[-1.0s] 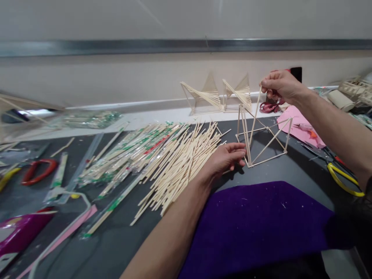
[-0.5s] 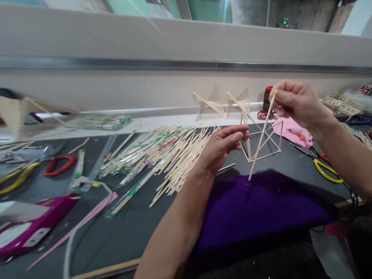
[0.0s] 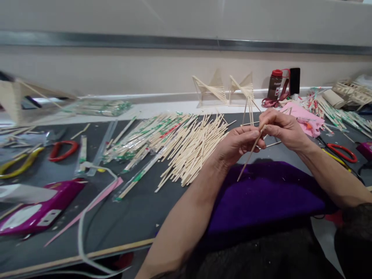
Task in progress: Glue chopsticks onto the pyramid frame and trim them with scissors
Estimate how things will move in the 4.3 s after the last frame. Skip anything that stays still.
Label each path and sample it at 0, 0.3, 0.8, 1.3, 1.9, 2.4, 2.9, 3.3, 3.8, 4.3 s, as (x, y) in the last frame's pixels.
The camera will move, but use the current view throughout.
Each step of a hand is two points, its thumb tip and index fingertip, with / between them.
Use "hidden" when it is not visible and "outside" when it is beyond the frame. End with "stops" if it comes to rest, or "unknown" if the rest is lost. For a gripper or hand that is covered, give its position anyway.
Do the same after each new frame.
wooden chopstick: (250, 154) (256, 151) (243, 147) (230, 163) (232, 166) (232, 166) (231, 166) hidden hidden hidden
scissors with one red and one yellow handle: (323, 147) (323, 147) (323, 147) (323, 147) (322, 146) (325, 140) (325, 131) (276, 161) (264, 164) (266, 163)
left hand: (262, 132)/(262, 136) (271, 135)/(266, 135) (257, 135)/(250, 135) (266, 153)/(265, 154) (269, 158)/(269, 160) (268, 157)/(268, 160) (268, 157)/(268, 159) (265, 153)/(262, 152) (258, 150)/(256, 150) (258, 150)/(256, 151)
right hand: (263, 129)/(261, 131) (270, 131)/(267, 132) outside (348, 164)/(347, 161) (326, 162)/(327, 164) (354, 139)/(348, 143) (357, 125)/(348, 140) (300, 143)/(298, 158) (284, 153)/(279, 158) (271, 153)/(269, 156)

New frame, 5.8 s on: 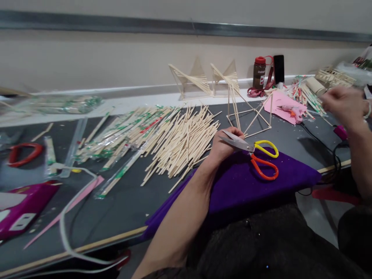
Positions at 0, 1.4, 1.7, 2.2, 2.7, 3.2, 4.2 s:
scissors with one red and one yellow handle: (251, 150) (250, 132) (248, 134) (250, 136) stops
left hand: (245, 138)/(243, 139) (229, 127)/(228, 126) (231, 131)/(231, 130) (233, 132)/(233, 130) (240, 128)/(234, 129) (240, 125)/(234, 130) (238, 127)/(236, 133)
right hand: (317, 95)/(320, 102) (254, 150)/(248, 125) (252, 151)/(246, 127) (252, 149)/(243, 130) (255, 143)/(245, 131) (254, 142)/(246, 132) (250, 152)/(243, 129)

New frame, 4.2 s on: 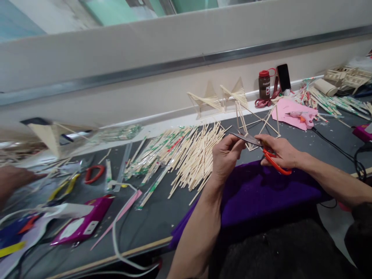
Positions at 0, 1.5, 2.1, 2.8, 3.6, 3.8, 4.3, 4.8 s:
left hand: (245, 139)/(245, 145) (245, 141)/(246, 148) (246, 141)/(247, 147) (246, 141)/(246, 152) (248, 142)/(247, 156) stops
right hand: (260, 162)/(252, 140) (259, 163)/(252, 139) (265, 154)/(257, 146) (259, 160)/(253, 139) (258, 161)/(253, 143) stops

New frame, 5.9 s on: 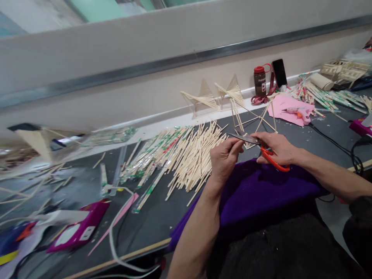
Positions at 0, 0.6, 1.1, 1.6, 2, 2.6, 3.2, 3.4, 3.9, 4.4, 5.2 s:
right hand: (255, 161)/(249, 138) (262, 153)/(254, 144) (257, 158)/(250, 139) (261, 154)/(253, 144) (261, 151)/(254, 143) (257, 158)/(250, 139) (261, 154)/(256, 146) (258, 156)/(252, 143) (256, 160)/(249, 140) (260, 155)/(253, 145) (256, 159)/(249, 138)

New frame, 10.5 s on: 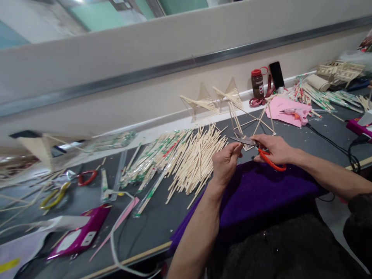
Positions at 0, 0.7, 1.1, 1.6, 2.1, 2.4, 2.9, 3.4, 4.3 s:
wooden chopstick: hidden hidden (238, 146) (237, 143) (237, 140) (238, 141) (240, 142) (208, 126) (239, 142)
scissors with one red and one yellow handle: (256, 146) (257, 146) (257, 146) (256, 140) (266, 123) (289, 114) (293, 122) (293, 119) (294, 125)
left hand: (242, 145)/(244, 147) (242, 146)/(244, 146) (242, 146)/(242, 146) (240, 145)/(240, 147) (237, 144)/(238, 146) (240, 145)/(240, 146) (241, 145)/(242, 147) (217, 126)/(221, 132) (234, 116)/(239, 124)
right hand: (256, 159)/(249, 142) (259, 156)/(251, 146) (260, 154)/(254, 148) (256, 151)/(253, 141) (261, 136)/(263, 119) (288, 120)/(293, 113) (294, 129)/(296, 123) (283, 117)/(283, 122) (272, 155)/(269, 158)

